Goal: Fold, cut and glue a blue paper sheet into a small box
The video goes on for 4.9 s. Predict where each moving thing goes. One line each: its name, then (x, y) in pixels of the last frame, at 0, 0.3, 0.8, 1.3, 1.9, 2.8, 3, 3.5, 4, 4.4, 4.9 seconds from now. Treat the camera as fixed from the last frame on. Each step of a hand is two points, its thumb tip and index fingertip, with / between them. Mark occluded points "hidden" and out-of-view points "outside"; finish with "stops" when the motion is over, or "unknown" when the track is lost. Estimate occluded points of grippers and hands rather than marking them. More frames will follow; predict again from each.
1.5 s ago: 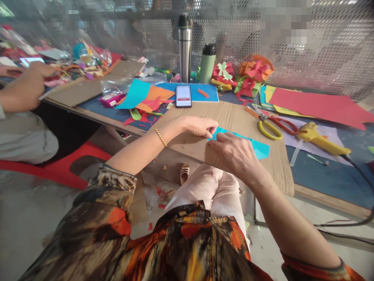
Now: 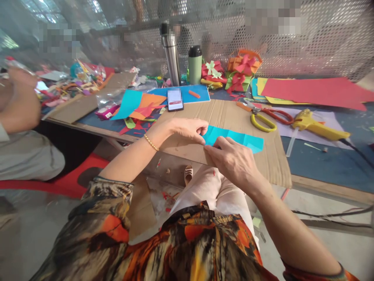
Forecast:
creased turquoise paper sheet: (234, 137) (234, 137) (233, 137) (232, 137) (231, 136) (227, 140) (228, 140) (227, 140) (223, 137) stops
left hand: (201, 142)/(201, 137) (201, 145)/(202, 136) (200, 137)/(201, 136) (206, 136)/(203, 134) (205, 152)/(207, 139) (210, 160)/(210, 138) (212, 163)/(213, 138) (214, 150)/(212, 133) (216, 150)/(211, 134) (216, 149)/(210, 130) (213, 147)/(210, 133)
right hand: (212, 150)/(209, 151) (212, 150)/(209, 152) (213, 151)/(211, 154) (214, 151)/(210, 154) (212, 151)/(211, 155) (239, 161)/(235, 150) (237, 161)/(234, 150) (255, 152)/(244, 141) (236, 151)/(237, 153) (237, 149)/(237, 147) (238, 149)/(238, 142)

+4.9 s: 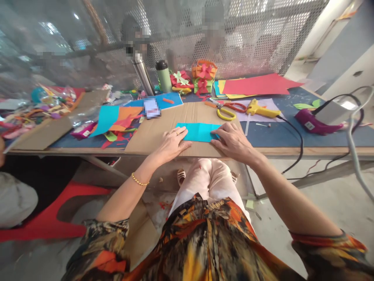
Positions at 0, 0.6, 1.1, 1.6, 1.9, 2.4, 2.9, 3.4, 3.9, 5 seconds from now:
creased turquoise paper sheet: (199, 132) (201, 134) (203, 134) (204, 136) (204, 136) (204, 137) (204, 132) (204, 132) (204, 108) (204, 95)
left hand: (191, 141)/(188, 132) (185, 141)/(188, 132) (177, 138)/(184, 142) (196, 159)/(190, 142) (196, 154)/(190, 142) (194, 148)/(191, 148) (188, 140)/(190, 148) (192, 141)/(197, 141) (182, 109)/(189, 106) (191, 91)/(184, 90)
right hand: (211, 139)/(211, 134) (216, 137)/(217, 134) (220, 134)/(224, 137) (221, 146)/(221, 148) (219, 145)/(220, 147) (225, 144)/(222, 148) (224, 143)/(224, 149) (210, 121)/(207, 123) (202, 101)/(213, 101) (222, 86)/(234, 93)

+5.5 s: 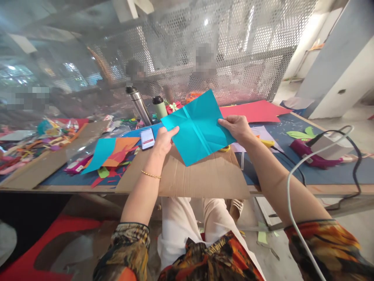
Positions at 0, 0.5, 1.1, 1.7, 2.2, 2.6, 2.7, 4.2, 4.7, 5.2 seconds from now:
creased turquoise paper sheet: (198, 126) (199, 132) (198, 133) (195, 158) (193, 138) (195, 136) (194, 133) (198, 135) stops
left hand: (184, 126)/(179, 124) (185, 130)/(180, 127) (181, 125)/(177, 129) (189, 137)/(184, 140) (179, 122)/(176, 128) (178, 121)/(177, 125) (177, 120)/(176, 125) (180, 122)/(178, 129) (182, 127)/(180, 130) (181, 127)/(177, 131)
right hand: (216, 119)/(230, 127) (215, 121)/(222, 127) (218, 119)/(225, 127) (205, 129)/(216, 138) (208, 129)/(209, 131) (211, 123)/(212, 128) (210, 124)/(211, 128) (208, 129)/(211, 126) (211, 125)/(214, 127) (213, 124)/(218, 129)

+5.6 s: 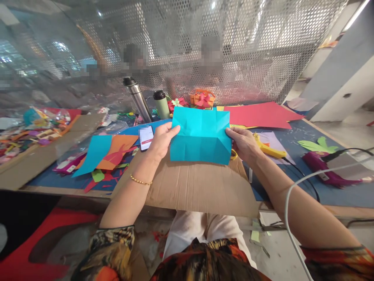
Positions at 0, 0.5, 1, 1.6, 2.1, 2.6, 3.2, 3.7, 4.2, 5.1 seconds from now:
creased turquoise paper sheet: (201, 136) (203, 138) (200, 135) (188, 155) (189, 156) (190, 157) (191, 158) (193, 155) (199, 165) (195, 168)
left hand: (184, 126)/(181, 130) (176, 124)/(176, 134) (174, 133)/(172, 133) (165, 144)/(172, 145) (169, 143)/(174, 142) (174, 145)/(169, 133) (177, 147)/(176, 146) (178, 150)/(178, 141) (181, 150)/(176, 151) (180, 155)/(175, 153)
right hand: (221, 129)/(228, 136) (221, 131)/(226, 135) (221, 135)/(223, 135) (216, 158)/(202, 158) (217, 158)/(206, 163) (218, 155)/(209, 162) (219, 148)/(211, 148) (212, 140)/(213, 135) (209, 149)/(212, 144) (208, 151)/(212, 148)

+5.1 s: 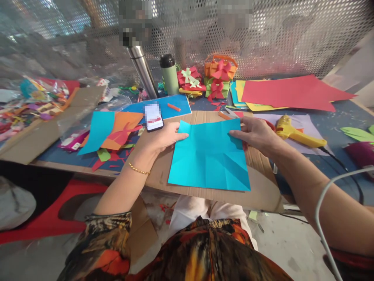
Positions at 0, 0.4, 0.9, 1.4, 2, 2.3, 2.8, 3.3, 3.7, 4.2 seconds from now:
creased turquoise paper sheet: (207, 153) (203, 155) (203, 160) (204, 160) (204, 160) (204, 159) (208, 160) (209, 162) (213, 161) (215, 160)
left hand: (191, 137)/(185, 135) (185, 135)/(183, 134) (187, 136)/(186, 132) (183, 129)/(183, 137) (183, 126)/(172, 133) (191, 122)/(178, 133) (202, 126)/(193, 139) (202, 155)/(206, 135) (200, 148)/(199, 126) (200, 148)/(199, 126)
right hand: (225, 134)/(229, 130) (231, 129)/(234, 117) (209, 158)/(200, 151) (209, 160)/(201, 150) (209, 161)/(202, 150) (209, 161)/(202, 150) (208, 165)/(199, 150) (209, 164)/(207, 158) (210, 162)/(206, 154) (212, 159)/(205, 140)

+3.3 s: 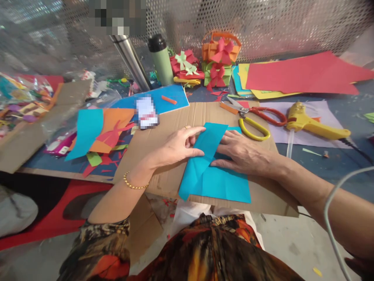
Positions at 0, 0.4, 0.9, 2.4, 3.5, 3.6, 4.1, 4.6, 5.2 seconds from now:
creased turquoise paper sheet: (212, 162) (216, 160) (218, 159) (216, 162) (208, 110) (214, 103) (197, 147) (212, 142) (210, 151)
left hand: (203, 154)/(207, 130) (201, 145)/(198, 120) (200, 146)/(198, 120) (196, 139)/(197, 123) (151, 99)/(150, 85) (145, 104)/(148, 95) (162, 122)/(176, 120) (208, 169)/(207, 148) (207, 133)/(211, 126)
right hand: (211, 165)/(209, 156) (212, 163)/(207, 153) (214, 159)/(205, 137) (213, 161)/(196, 156) (239, 122)/(233, 115) (246, 117)/(241, 114) (227, 144)/(212, 147) (243, 116)/(238, 110) (233, 123)/(229, 112)

